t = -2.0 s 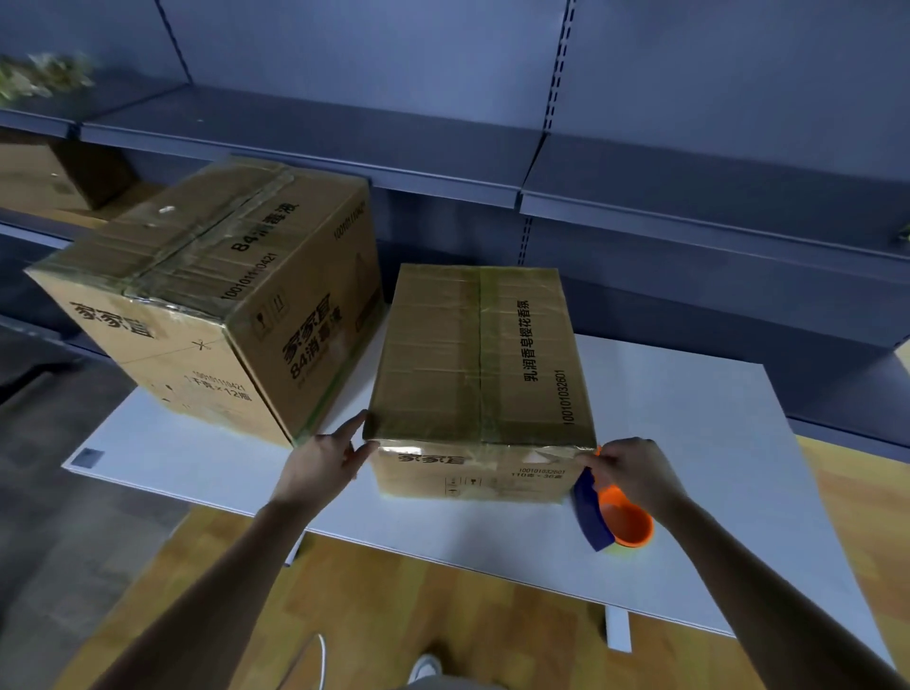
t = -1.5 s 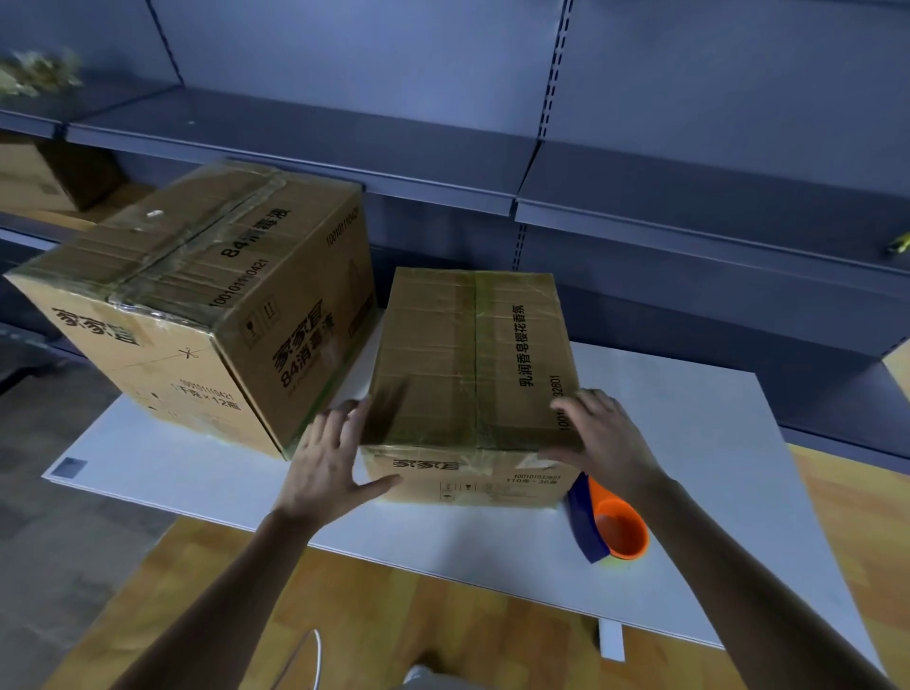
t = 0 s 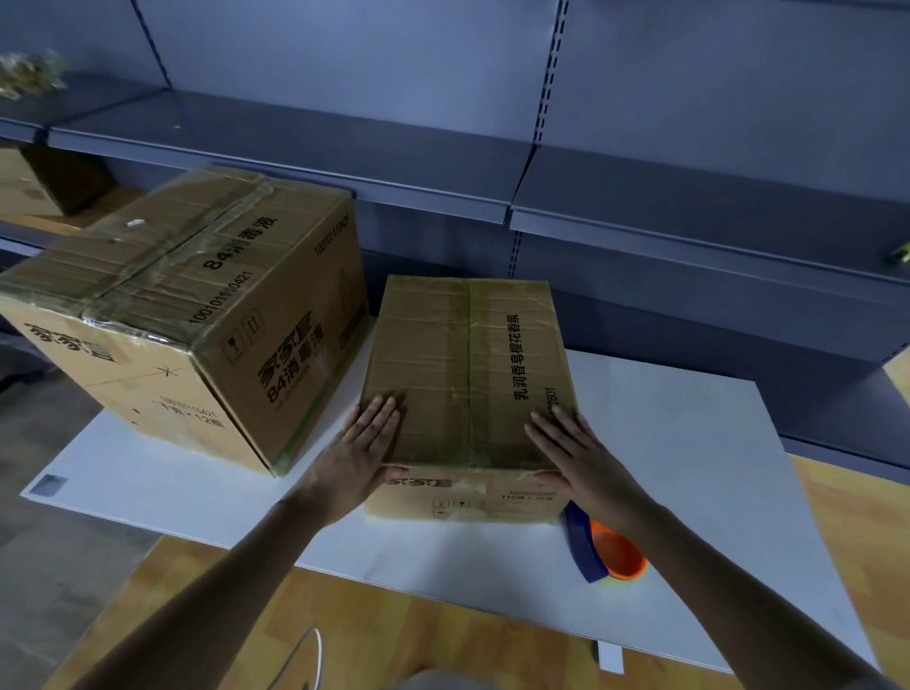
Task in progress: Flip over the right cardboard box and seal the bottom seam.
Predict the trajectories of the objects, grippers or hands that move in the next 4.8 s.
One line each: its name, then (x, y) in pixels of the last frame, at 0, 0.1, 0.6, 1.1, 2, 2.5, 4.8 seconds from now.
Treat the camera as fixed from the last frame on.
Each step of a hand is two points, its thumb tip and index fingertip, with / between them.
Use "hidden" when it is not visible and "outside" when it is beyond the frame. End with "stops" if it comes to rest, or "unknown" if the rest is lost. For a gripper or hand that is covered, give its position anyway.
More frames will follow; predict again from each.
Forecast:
smaller cardboard box: (469, 394) (469, 394) (469, 394) (468, 399) (472, 403) (461, 417) (474, 399)
left hand: (411, 464)/(395, 409) (402, 472)/(379, 403) (352, 465)/(367, 418) (377, 435)/(374, 421) (437, 411)/(437, 396) (486, 471)/(473, 430) (520, 488)/(490, 419)
right hand: (534, 476)/(526, 420) (541, 482)/(538, 418) (571, 482)/(557, 426) (537, 473)/(554, 432) (473, 452)/(515, 408) (530, 466)/(547, 404) (535, 487)/(509, 436)

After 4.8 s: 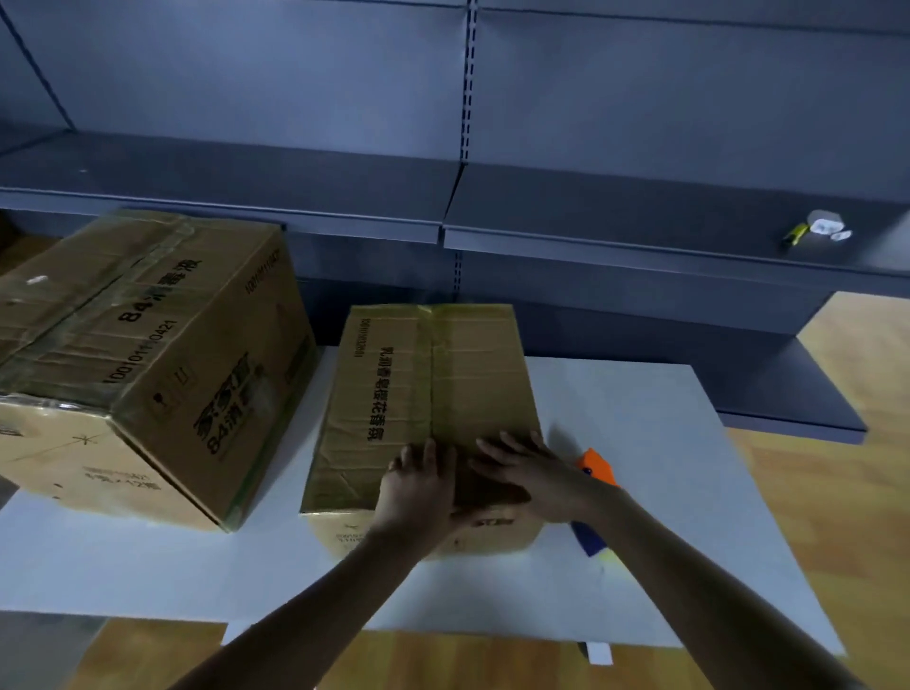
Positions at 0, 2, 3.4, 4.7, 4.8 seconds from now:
blue and orange tape dispenser: (594, 501) (607, 502) (593, 534) (585, 464) (584, 418)
left hand: (481, 505)/(445, 439) (456, 518)/(475, 496) (316, 498)/(307, 489) (303, 509)/(305, 482) (300, 505)/(308, 482)
right hand: (497, 500)/(466, 453) (573, 476)/(577, 476) (523, 513)/(557, 518) (572, 482)/(577, 480) (575, 448)/(576, 443)

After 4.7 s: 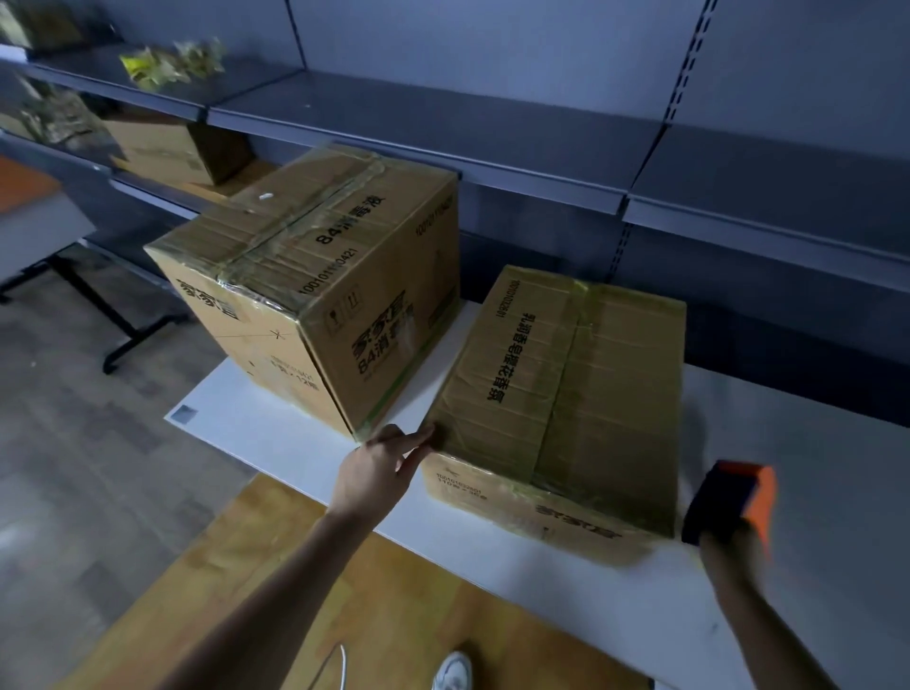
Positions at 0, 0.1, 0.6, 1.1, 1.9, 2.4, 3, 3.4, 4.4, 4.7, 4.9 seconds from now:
blue and orange tape dispenser: (731, 505) (749, 454) (525, 440) (476, 453) (503, 460) (528, 466) (529, 464) (533, 464) (620, 492) stops
left hand: (424, 447)/(430, 424) (422, 443)/(433, 425) (428, 366)/(462, 395) (416, 409)/(429, 420) (340, 399)/(347, 401) (381, 414)/(384, 420) (404, 446)/(414, 437) (400, 445)/(407, 433) (433, 423)/(433, 407) (480, 442)/(481, 415) (498, 447)/(502, 408)
right hand: (707, 519)/(712, 518) (723, 483)/(726, 478) (536, 442)/(532, 435) (487, 459)/(478, 441) (509, 457)/(504, 449) (525, 461)/(528, 459) (520, 461)/(529, 463) (521, 457)/(529, 458) (604, 479)/(609, 483) (598, 474)/(603, 478) (598, 474)/(603, 477)

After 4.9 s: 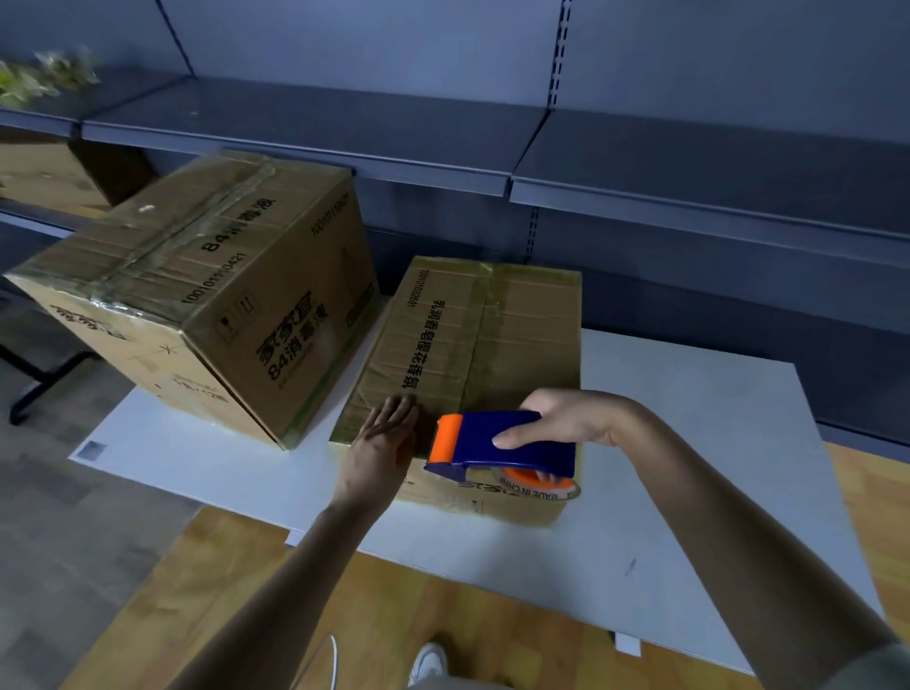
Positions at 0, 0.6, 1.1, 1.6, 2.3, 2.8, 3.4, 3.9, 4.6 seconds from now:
blue and orange tape dispenser: (503, 450) (507, 452) (558, 458) (599, 468) (681, 466) (692, 474) (744, 483) (664, 494) (675, 504)
left hand: (408, 430)/(410, 392) (427, 437)/(412, 395) (425, 434)/(413, 395) (500, 443)/(500, 396) (509, 438)/(517, 400) (509, 443)/(515, 406) (489, 438)/(499, 404) (586, 464)/(591, 419) (605, 470)/(591, 422)
right hand: (489, 437)/(501, 442) (497, 442)/(505, 444) (556, 446)/(567, 450) (586, 461)/(600, 467) (669, 461)/(679, 469) (695, 466)/(695, 474) (737, 480)/(745, 485) (641, 472)/(670, 489) (645, 476)/(681, 492)

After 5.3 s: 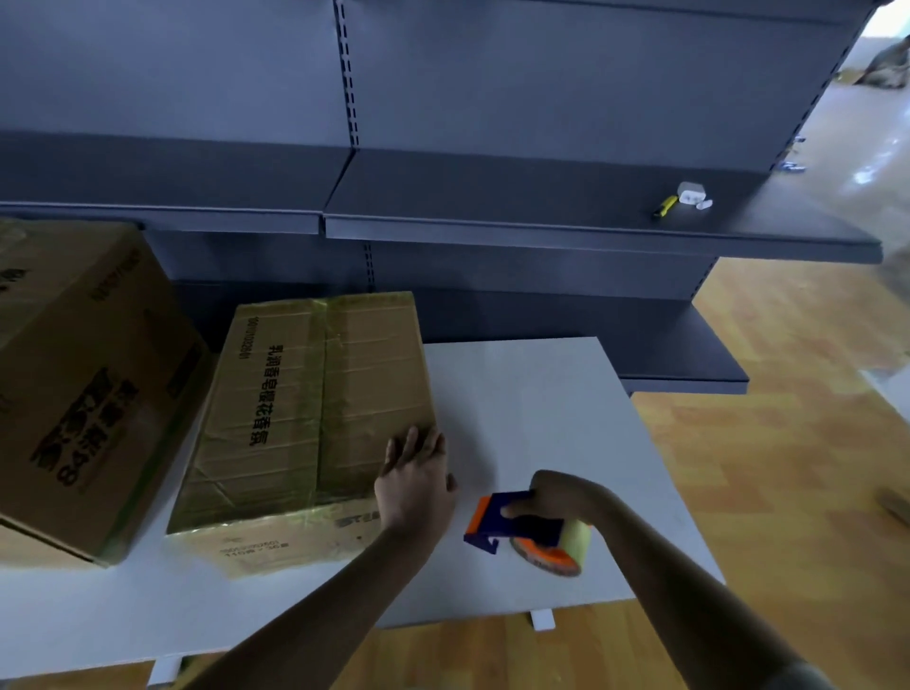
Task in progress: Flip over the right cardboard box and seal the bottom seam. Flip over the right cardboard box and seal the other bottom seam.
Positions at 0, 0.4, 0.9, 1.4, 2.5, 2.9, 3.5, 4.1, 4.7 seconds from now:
blue and orange tape dispenser: (523, 524) (494, 472) (465, 467) (449, 500) stops
left hand: (447, 464)/(440, 422) (448, 499)/(434, 449) (409, 514)/(422, 483) (412, 505)/(416, 478) (231, 551)/(241, 520) (180, 525)/(162, 468) (187, 537)/(184, 477) (178, 543)/(186, 491) (274, 521)/(277, 477)
right hand: (501, 509)/(537, 518) (487, 470)/(492, 460) (460, 459)/(471, 461) (425, 482)/(414, 467) (285, 546)/(253, 527) (350, 495)/(358, 437) (441, 506)/(439, 434) (414, 499)/(400, 444) (332, 518)/(325, 475)

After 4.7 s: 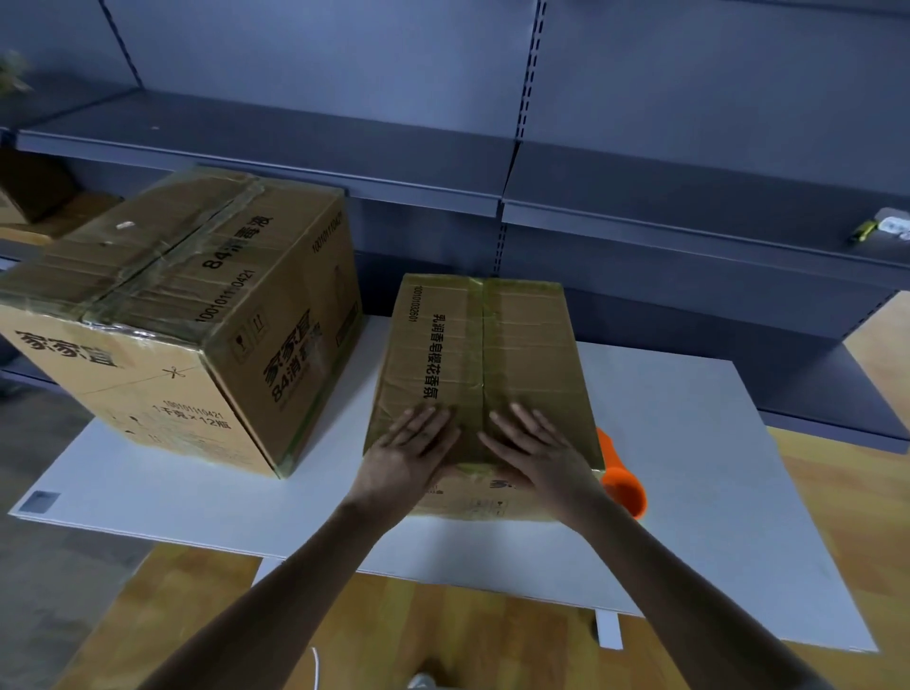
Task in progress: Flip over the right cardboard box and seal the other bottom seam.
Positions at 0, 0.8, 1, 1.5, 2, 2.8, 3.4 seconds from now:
smaller cardboard box: (483, 393) (483, 393) (483, 393) (483, 393) (483, 393) (432, 351) (448, 356)
left hand: (450, 468)/(453, 430) (365, 482)/(385, 446) (398, 454)/(389, 452) (412, 485)/(441, 456) (410, 452)/(402, 410) (472, 404)/(454, 349) (457, 411)/(430, 334)
right hand: (495, 477)/(488, 437) (576, 470)/(563, 426) (572, 468)/(564, 428) (535, 463)/(511, 434) (527, 470)/(519, 429) (446, 420)/(492, 334) (487, 417)/(486, 361)

